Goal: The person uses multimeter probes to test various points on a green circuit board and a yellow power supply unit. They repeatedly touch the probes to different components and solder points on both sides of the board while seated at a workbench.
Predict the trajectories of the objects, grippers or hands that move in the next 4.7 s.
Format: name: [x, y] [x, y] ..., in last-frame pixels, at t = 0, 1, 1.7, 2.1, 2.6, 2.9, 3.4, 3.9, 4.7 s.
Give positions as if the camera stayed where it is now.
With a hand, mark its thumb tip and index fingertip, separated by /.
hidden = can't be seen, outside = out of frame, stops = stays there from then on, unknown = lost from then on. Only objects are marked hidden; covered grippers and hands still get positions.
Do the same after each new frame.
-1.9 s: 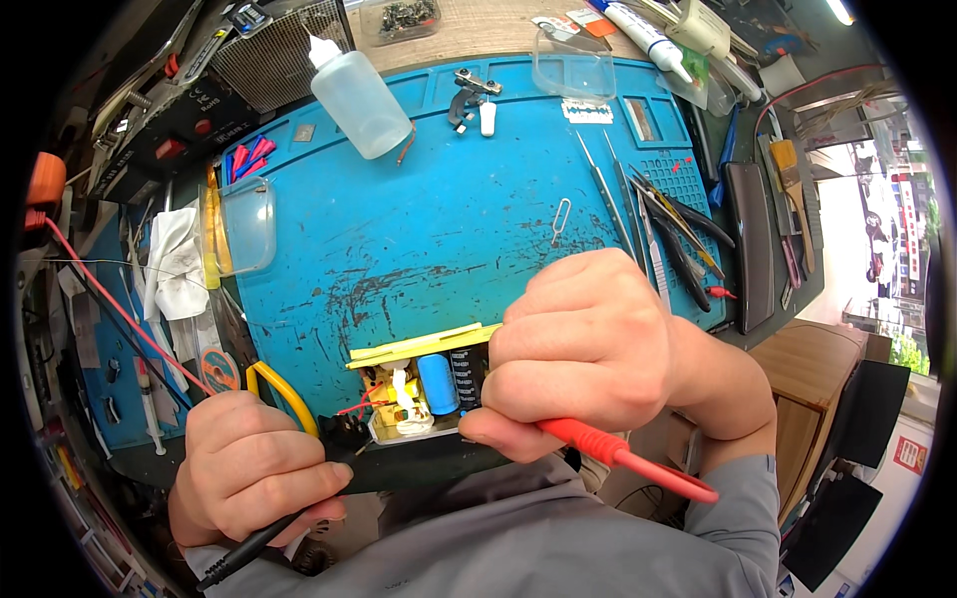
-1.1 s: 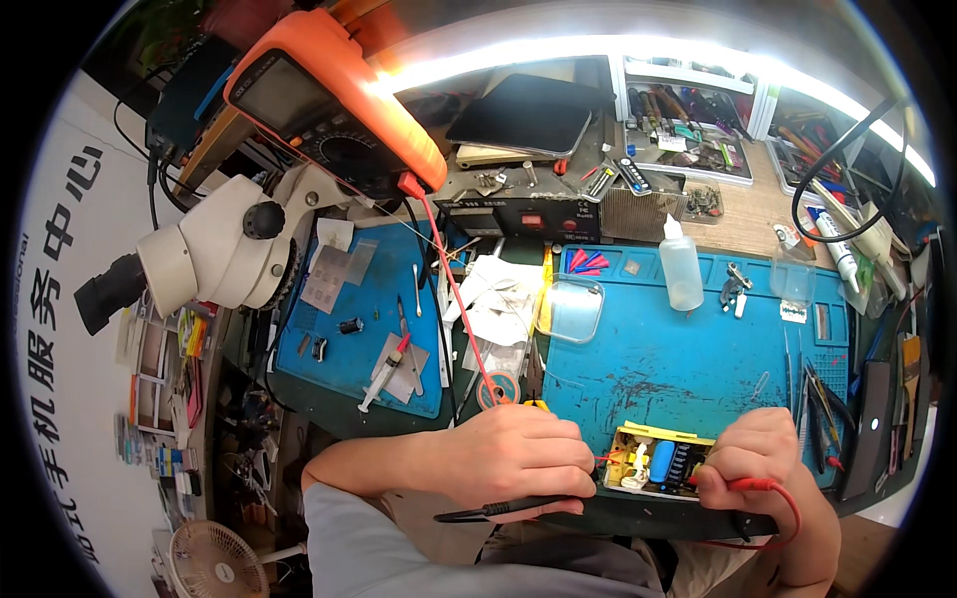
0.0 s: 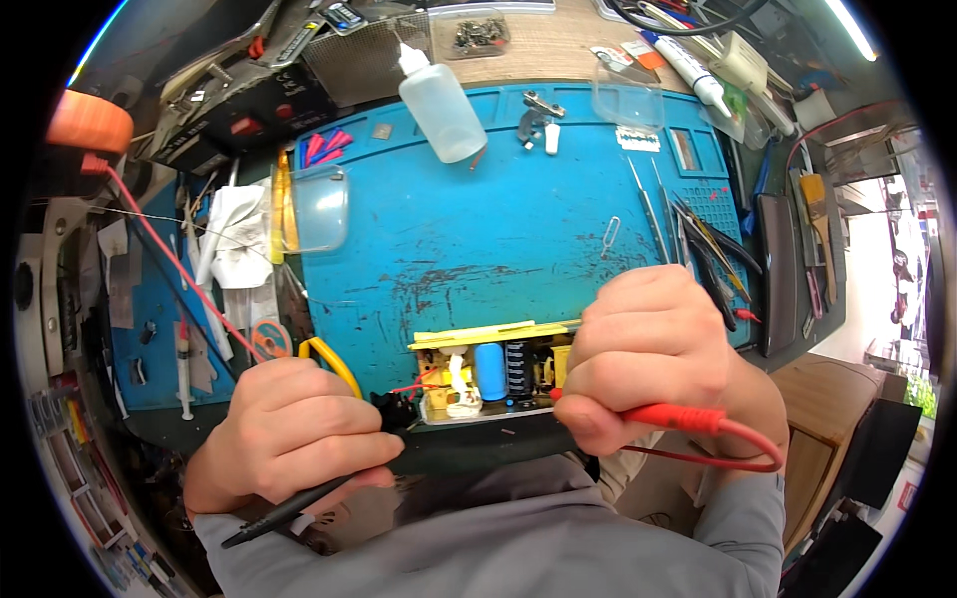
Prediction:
red multimeter probe: [631, 413] [596, 425] [587, 413] [592, 424] [605, 380] [599, 380] [684, 384] [693, 354] [687, 308]
black multimeter probe: [317, 492] [315, 492] [312, 493] [318, 500] [349, 475] [354, 468] [314, 494] [311, 495] [304, 511]
right hand: [541, 391]/[600, 388] [530, 395]/[574, 389] [524, 383]/[570, 386] [528, 386]/[572, 385] [552, 374]/[583, 379] [548, 374]/[584, 380] [602, 368]/[626, 370] [702, 386]/[653, 346] [737, 299]/[672, 313]

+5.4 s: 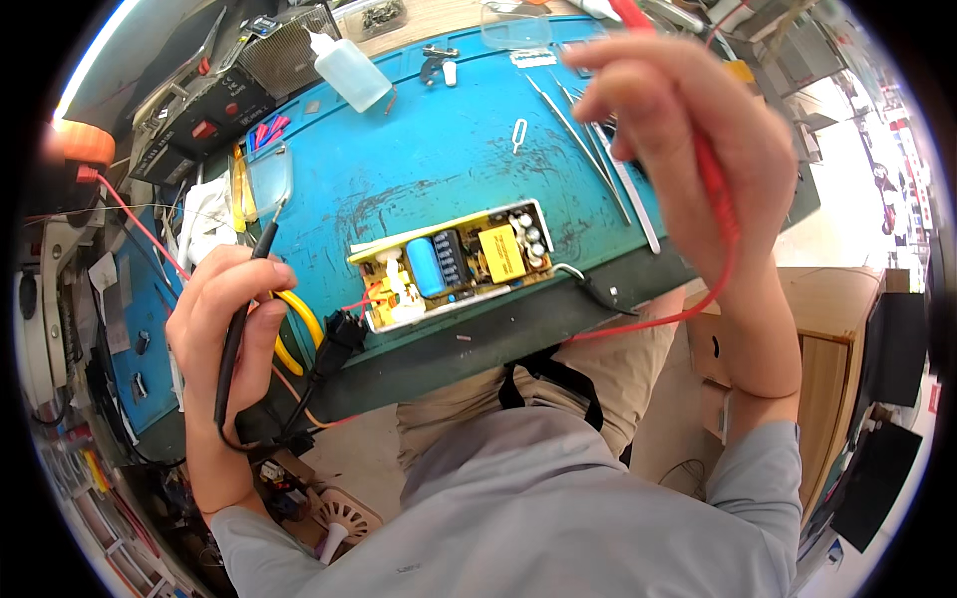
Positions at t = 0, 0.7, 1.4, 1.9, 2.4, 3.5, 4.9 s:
red multimeter probe: [670, 78] [629, 250] [686, 213] [643, 185] [654, 195] [611, 324] [607, 324]
black multimeter probe: [241, 311] [297, 361] [268, 368] [274, 323] [265, 327] [273, 230] [296, 265]
power supply circuit board: [452, 263] [452, 263] [473, 301] [466, 272] [468, 279] stops
left hand: [279, 300]/[276, 280] [313, 370]/[304, 349] [250, 345]/[244, 317] [262, 309]/[265, 282] [267, 304]/[263, 281] [322, 242]/[324, 225] [360, 278]/[353, 251]
right hand: [604, 107]/[594, 61] [590, 289]/[601, 283] [632, 249]/[643, 242] [605, 219]/[612, 207] [606, 239]/[617, 216] [616, 377]/[591, 311] [608, 377]/[589, 306]

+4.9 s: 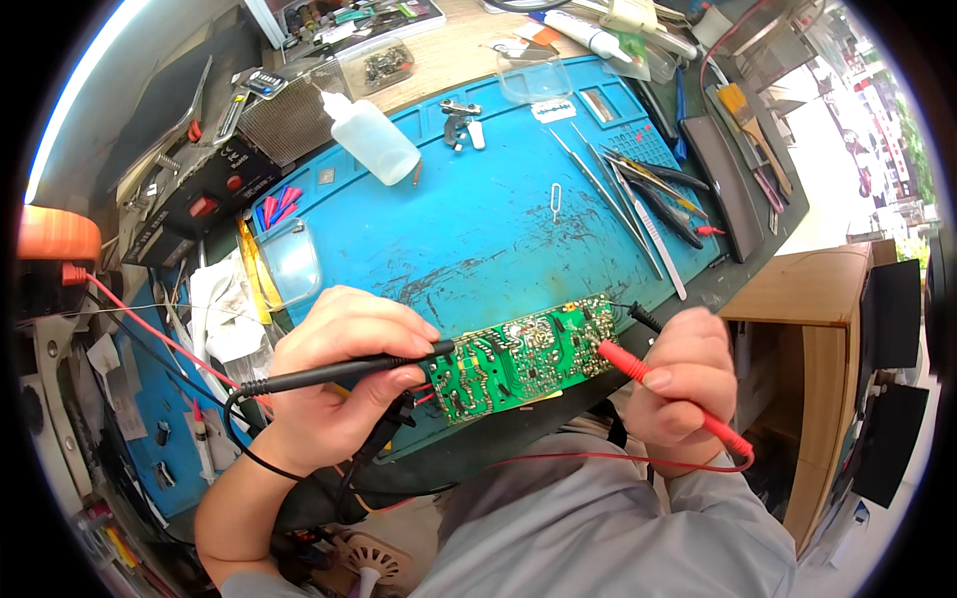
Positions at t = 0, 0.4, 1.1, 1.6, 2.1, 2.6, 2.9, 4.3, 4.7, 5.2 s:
red multimeter probe: [668, 392] [668, 378] [633, 379] [629, 379] [627, 385] [629, 379] [614, 371] [621, 358] [625, 373] [623, 375]
black multimeter probe: [353, 369] [408, 307] [406, 315] [404, 316] [403, 315] [411, 313] [414, 303] [418, 288] [411, 304] [407, 307]
left hand: [425, 374]/[414, 348] [463, 331]/[462, 309] [474, 341]/[463, 321] [474, 339]/[463, 323] [472, 338]/[465, 323] [465, 332]/[474, 318] [469, 330]/[477, 317] [473, 321]/[485, 312] [466, 325]/[478, 319] [463, 329]/[474, 319]
right hand: [677, 437]/[648, 374] [671, 393]/[634, 359] [596, 367]/[596, 357] [591, 362]/[594, 359] [597, 362]/[597, 364] [597, 353]/[597, 360] [606, 349]/[598, 358] [601, 330]/[603, 345] [593, 338]/[598, 357] [595, 337]/[598, 360]

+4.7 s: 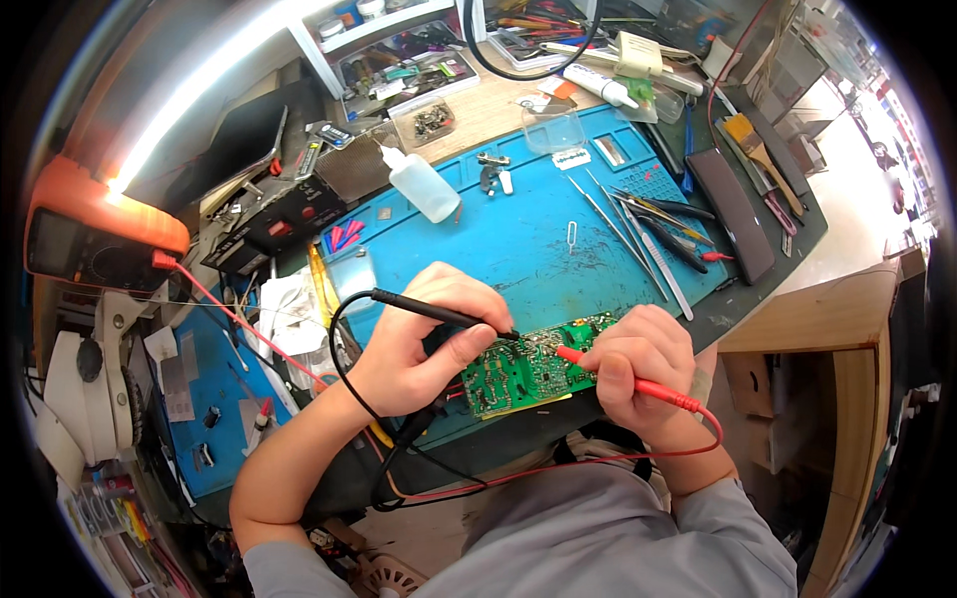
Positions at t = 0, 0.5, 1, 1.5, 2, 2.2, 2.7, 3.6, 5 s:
red multimeter probe: [622, 378] [619, 379] [621, 381] [623, 378] [623, 373] [625, 369] [628, 363] [621, 377] [644, 419]
right hand: [593, 347]/[599, 365] [593, 345]/[598, 367] [593, 347]/[598, 367] [599, 346]/[600, 358] [603, 343]/[601, 359] [618, 342]/[611, 359] [614, 338]/[611, 353] [595, 345]/[599, 361] [646, 424]/[618, 401]

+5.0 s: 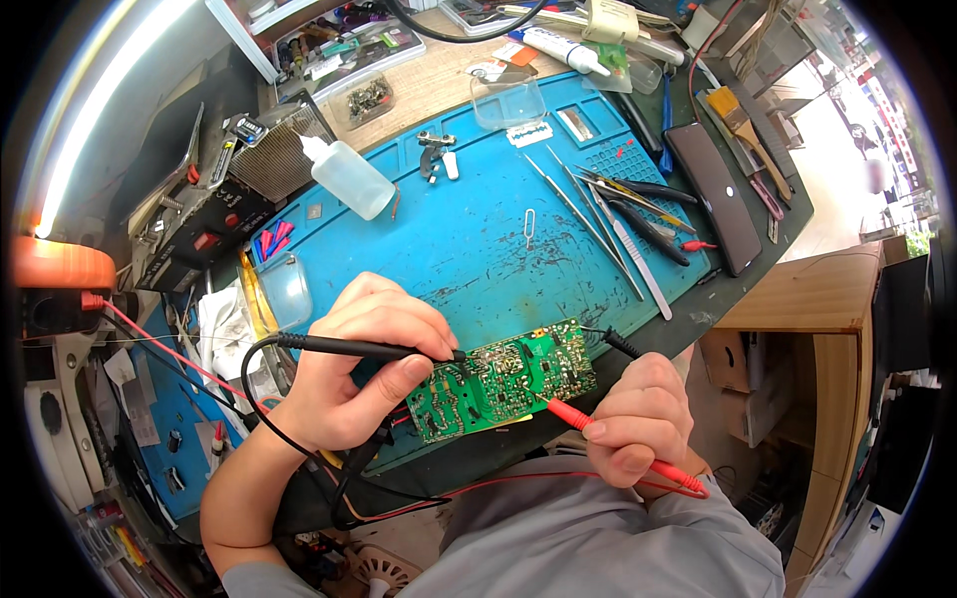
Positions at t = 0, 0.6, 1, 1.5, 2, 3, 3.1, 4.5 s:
red multimeter probe: [619, 444] [616, 441] [620, 444] [619, 445] [619, 441] [600, 426] [595, 426] [604, 416]
black multimeter probe: [374, 350] [373, 349] [374, 349] [374, 347] [376, 347] [377, 345] [376, 345] [401, 324]
left hand: [431, 368]/[435, 355] [429, 365]/[440, 356] [433, 367]/[434, 353] [431, 364]/[437, 352] [430, 363]/[438, 352] [432, 365]/[439, 352] [432, 365]/[439, 352] [452, 358]/[456, 348]
right hand: [621, 451]/[590, 422] [619, 445]/[588, 416] [621, 448]/[589, 422] [617, 450]/[588, 419] [620, 445]/[589, 417] [575, 421]/[570, 403] [572, 420]/[568, 402] [592, 398]/[590, 394]

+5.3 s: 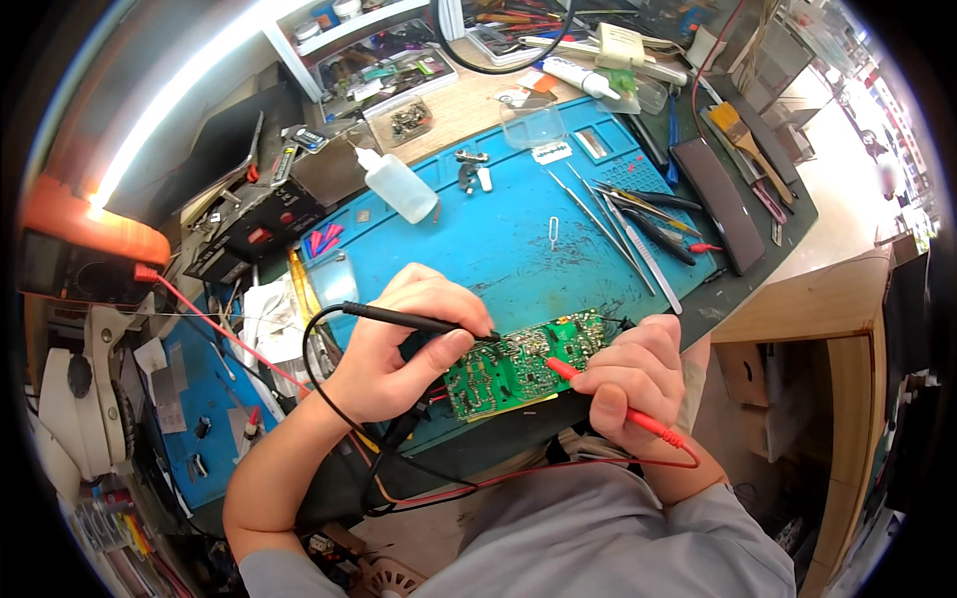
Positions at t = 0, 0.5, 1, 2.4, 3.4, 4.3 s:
red multimeter probe: [610, 401] [639, 400] [625, 392] [631, 384] [627, 398] [639, 386]
black multimeter probe: [422, 323] [418, 326] hidden [436, 314] [419, 326] [444, 312]
right hand: [591, 374]/[586, 379] [628, 386]/[616, 382] [603, 367]/[598, 374] [625, 355]/[617, 371] [610, 366]/[604, 382] [632, 359]/[626, 375]

